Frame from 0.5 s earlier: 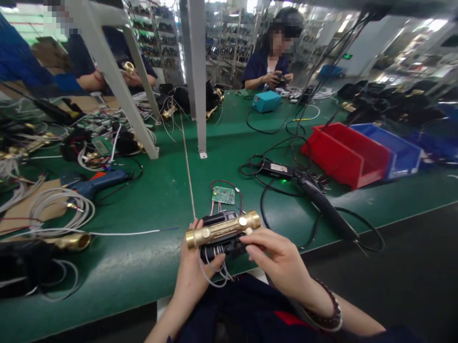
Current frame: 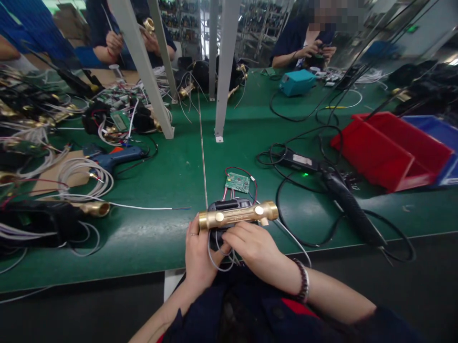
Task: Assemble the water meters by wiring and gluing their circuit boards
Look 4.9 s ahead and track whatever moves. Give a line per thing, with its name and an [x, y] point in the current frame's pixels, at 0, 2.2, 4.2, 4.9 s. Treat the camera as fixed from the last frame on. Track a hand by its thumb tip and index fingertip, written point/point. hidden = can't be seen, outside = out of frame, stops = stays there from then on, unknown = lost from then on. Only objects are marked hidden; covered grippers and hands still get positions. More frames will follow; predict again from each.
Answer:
black electric screwdriver: [352, 207] [352, 207] hidden [317, 221]
left hand: [227, 238]/[210, 217] [223, 235]/[228, 231] [227, 237]/[231, 234] [227, 240]/[231, 235]
right hand: [228, 242]/[222, 241] [375, 178]/[369, 178] unknown

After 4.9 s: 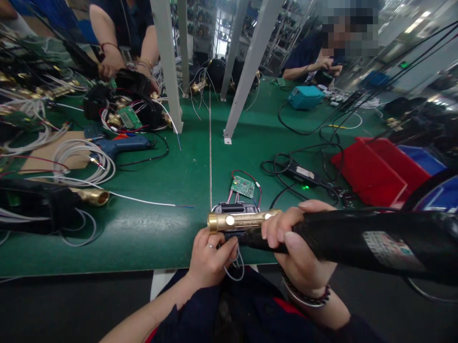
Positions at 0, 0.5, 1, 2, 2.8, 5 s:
brass water meter with black housing and dangling circuit board: [238, 221] [236, 221] [233, 218] [253, 212] [253, 212] [243, 223]
black electric screwdriver: [351, 238] [339, 238] [343, 241] [346, 244] [341, 243] hidden
left hand: [232, 243]/[236, 239] [233, 243]/[236, 239] [232, 241]/[236, 237] [306, 161]/[302, 158] [308, 158]/[301, 155] [224, 241]/[224, 238]
right hand: [285, 231]/[304, 211] [271, 232]/[287, 221] unknown

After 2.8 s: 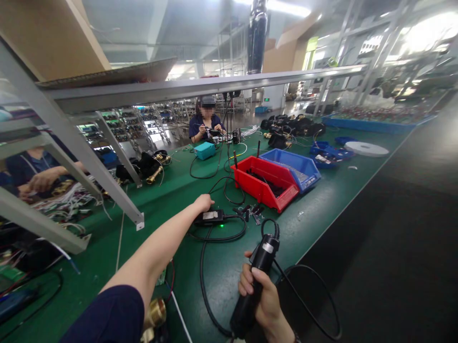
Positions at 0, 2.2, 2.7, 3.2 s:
brass water meter with black housing and dangling circuit board: [152, 322] outside outside outside
black electric screwdriver: [254, 284] hidden hidden outside
left hand: [217, 202]/[213, 202] outside outside outside

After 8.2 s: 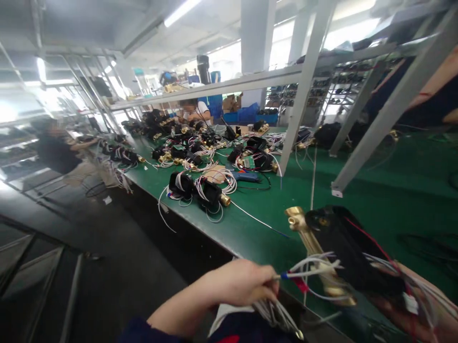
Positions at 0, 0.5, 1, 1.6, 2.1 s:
brass water meter with black housing and dangling circuit board: [340, 252] [280, 233] [253, 222] [242, 217] [209, 201]
brass water meter with black housing and coiled white cable: [210, 193] [210, 193] [210, 193] [205, 191] [190, 180]
left hand: [276, 301]/[275, 292] [254, 219]/[253, 217] [227, 223]/[231, 213] [205, 207]/[204, 196] [191, 195]/[191, 186]

